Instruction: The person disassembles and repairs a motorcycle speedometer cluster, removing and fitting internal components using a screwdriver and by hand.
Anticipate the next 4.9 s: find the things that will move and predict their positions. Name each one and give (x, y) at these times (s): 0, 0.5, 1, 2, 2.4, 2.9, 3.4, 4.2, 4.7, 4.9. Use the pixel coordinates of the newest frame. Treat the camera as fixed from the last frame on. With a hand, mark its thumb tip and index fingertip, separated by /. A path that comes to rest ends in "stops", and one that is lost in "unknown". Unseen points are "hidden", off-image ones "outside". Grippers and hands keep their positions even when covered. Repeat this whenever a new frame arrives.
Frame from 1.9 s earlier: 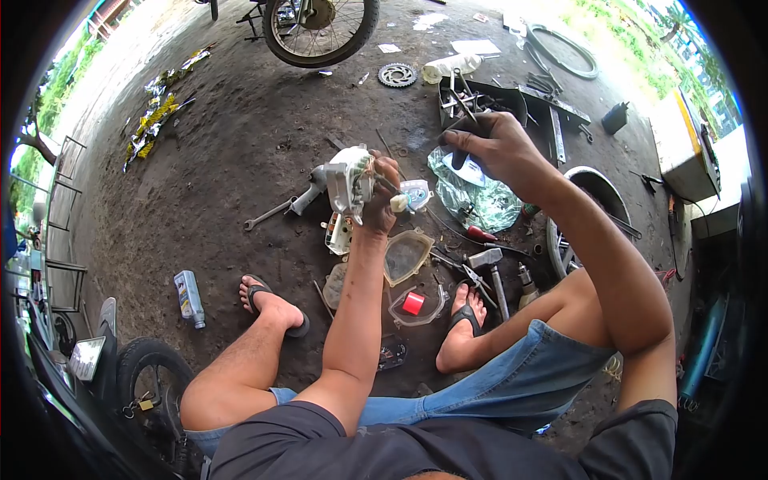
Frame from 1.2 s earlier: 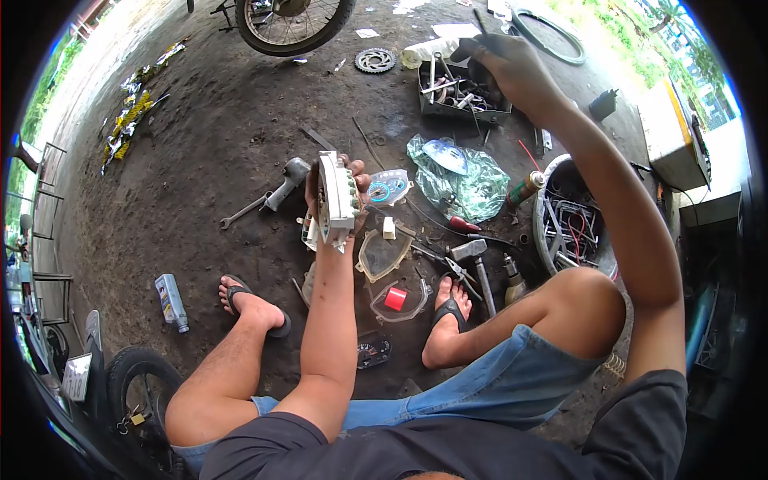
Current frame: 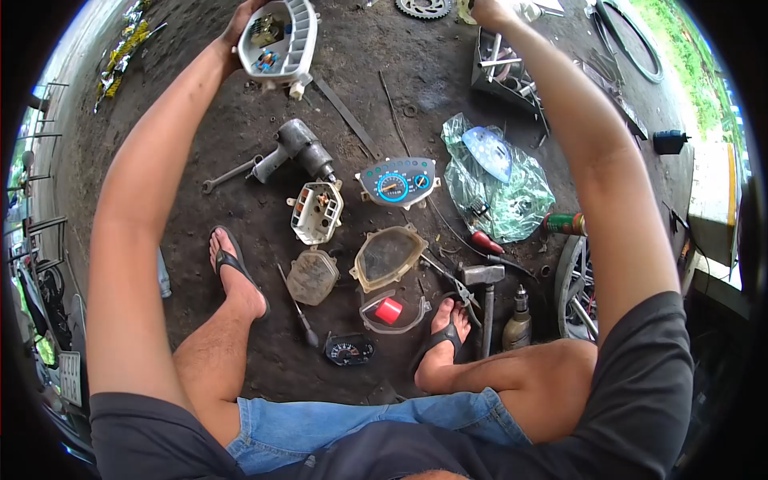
white speedometer housing: (278, 42) (260, 166) (250, 190) (289, 195) (429, 210) (427, 253) (352, 296) (345, 299) (348, 285) (349, 286)
dark metal pliers: hidden hidden hidden (381, 129) (389, 153) (407, 206) (441, 321) (393, 349) (368, 323) (364, 335)
left hand: outside (247, 110)/(268, 121) (229, 138)/(254, 147) (240, 117)/(283, 131) (410, 27)/(472, 88) (342, 165)/(395, 141) (280, 235)/(368, 204) (259, 217)/(372, 192) (316, 202)/(402, 211) (308, 197)/(406, 209)
right hand: (467, 9)/(471, 9) (450, 41)/(451, 29) (446, 38)/(448, 40) (366, 115)/(374, 132) (454, 226)/(435, 214) (492, 210)/(474, 216) (420, 342)/(444, 304) (380, 367)/(376, 339) (411, 340)/(374, 323) (412, 347)/(367, 330)

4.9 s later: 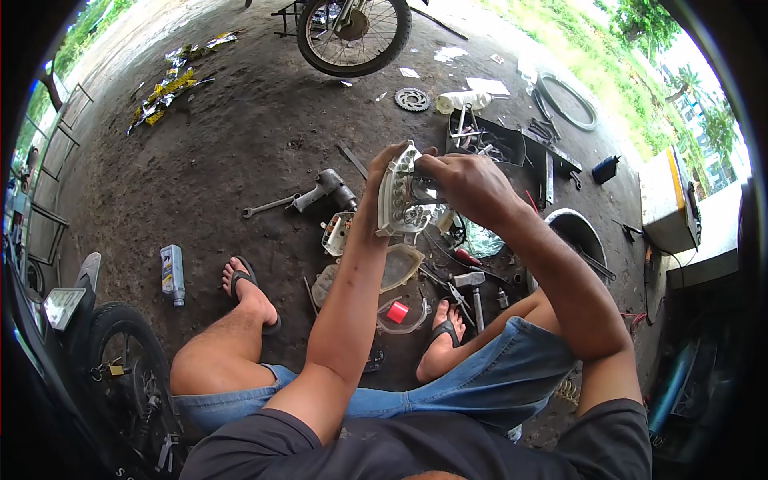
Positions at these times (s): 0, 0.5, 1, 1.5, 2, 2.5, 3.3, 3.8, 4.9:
dark metal pliers: (424, 175) (422, 178) (431, 177) (431, 180) (433, 173) (455, 152) (452, 135) (444, 143) (439, 149)
right hand: (441, 182)/(426, 166) (441, 181)/(430, 170) (439, 189)/(431, 174) (436, 189)/(431, 176) (434, 175)/(434, 165) (451, 151)/(449, 156) (447, 140)/(436, 145) (437, 155)/(434, 146) (431, 163)/(430, 157)

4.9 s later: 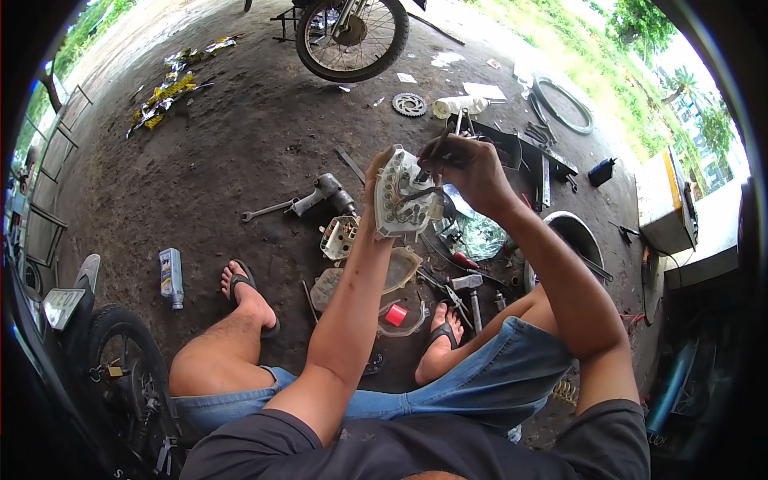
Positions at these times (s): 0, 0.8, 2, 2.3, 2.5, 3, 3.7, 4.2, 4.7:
white speedometer housing: (404, 194) (403, 194) (261, 222) (271, 221) (287, 212) (343, 198) (423, 205) (394, 200) (385, 199)
dark metal pliers: (437, 152) (442, 149) (276, 156) (303, 145) (315, 157) (376, 149) (460, 131) (474, 210) hidden
left hand: (384, 148)/(422, 151) (385, 148)/(420, 153) (215, 185)/(245, 170) (223, 187)/(255, 173) (242, 174)/(269, 167) (308, 152)/(345, 139) (396, 147)/(444, 138) (364, 154)/(411, 137) (351, 156)/(394, 139)
right hand: (429, 166)/(428, 160) (425, 163)/(431, 159) (269, 148)/(272, 148) (296, 143)/(299, 135) (309, 154)/(310, 150) (366, 160)/(365, 155) (451, 131)/(450, 131) (469, 227)/(475, 218) (466, 267)/(469, 256)

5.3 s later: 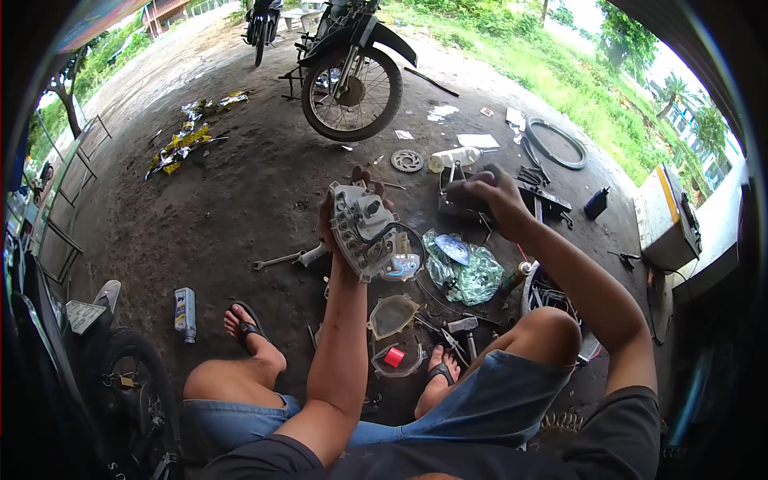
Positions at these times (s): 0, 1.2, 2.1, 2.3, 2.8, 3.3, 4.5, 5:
white speedometer housing: (364, 229) (378, 233) (369, 230) (373, 220) (365, 226) (343, 223) (346, 226) (347, 230)
red-handled screwdriver: (462, 190) (432, 192) (427, 236) (432, 217) (427, 202) (416, 218) (417, 218) (412, 234)
left hand: (325, 193)/(358, 166) (331, 198)/(367, 171) (326, 195)/(356, 172) (324, 185)/(364, 171) (317, 194)/(375, 181) (308, 198)/(353, 188) (319, 202)/(354, 187) (325, 210)/(354, 194)
right hand: (468, 185)/(471, 180) (422, 187)/(416, 186) (400, 225)/(404, 234) (404, 209)/(411, 219) (419, 206)/(427, 201) (426, 226)/(416, 215) (429, 233)/(424, 217) (416, 241)/(409, 232)

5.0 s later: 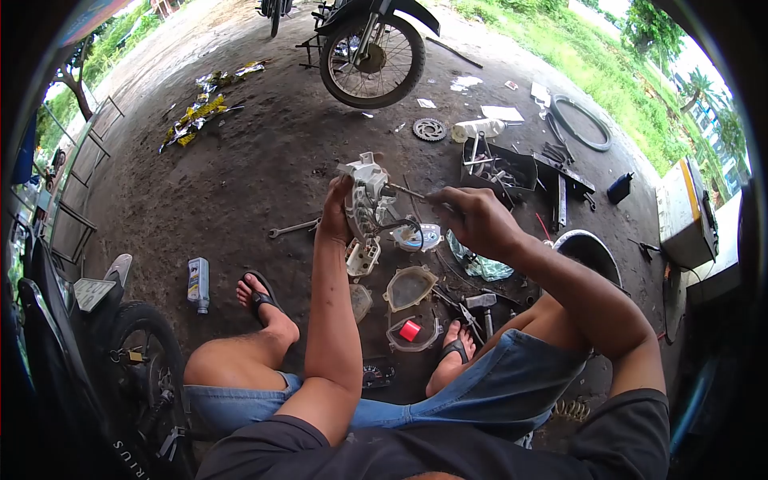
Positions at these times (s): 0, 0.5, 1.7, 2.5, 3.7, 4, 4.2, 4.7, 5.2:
red-handled screwdriver: (437, 202) (440, 215) (440, 217) (438, 217) (435, 217) (436, 217) (436, 217) (438, 215) (443, 215)
left hand: (344, 173)/(375, 159) (345, 181)/(376, 165) (357, 188)/(382, 172) (355, 187)/(381, 170) (337, 169)/(386, 159) (336, 168)/(384, 157) (342, 168)/(386, 157) (346, 168)/(386, 158) (357, 172)/(387, 162)
right hand: (441, 210)/(433, 200) (437, 212)/(432, 214) (438, 220)/(436, 223) (435, 217)/(435, 215) (437, 224)/(433, 215) (439, 225)/(434, 216) (439, 224)/(435, 214) (440, 222)/(436, 213) (446, 223)/(449, 212)

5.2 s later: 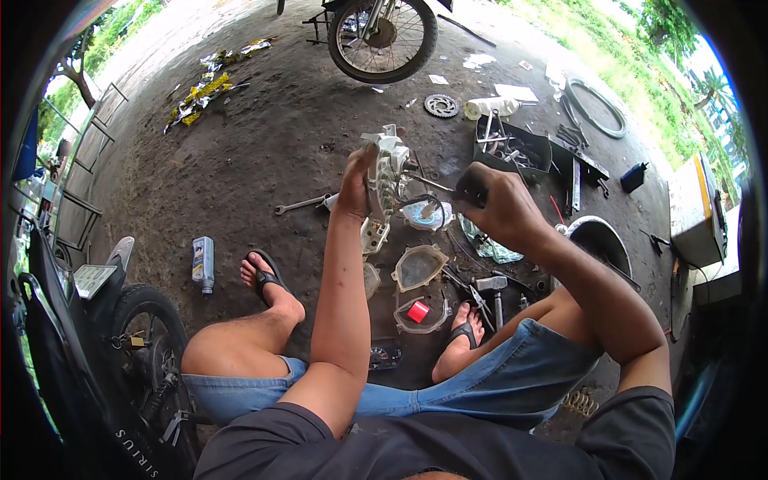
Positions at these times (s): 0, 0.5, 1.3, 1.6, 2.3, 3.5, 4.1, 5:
white speedometer housing: (386, 173) (385, 175) (392, 181) (395, 184) (378, 179) (420, 156) (432, 151) (414, 177)
red-handled screwdriver: (458, 192) (455, 198) (456, 206) (460, 207) (525, 247) hidden hidden hidden
left hand: (367, 144)/(399, 135) (365, 146)/(397, 136) (376, 153)/(405, 143) (383, 156)/(406, 146) (357, 137)/(377, 152) (365, 128)/(395, 142) (465, 415)/(505, 403) (547, 477)/(553, 456)
right hand: (462, 201)/(465, 189) (451, 199)/(455, 194) (454, 210)/(458, 206) (455, 209)/(459, 212) (517, 252)/(526, 248) (449, 168)/(441, 166) (460, 156)/(452, 168) (443, 176)/(440, 187)

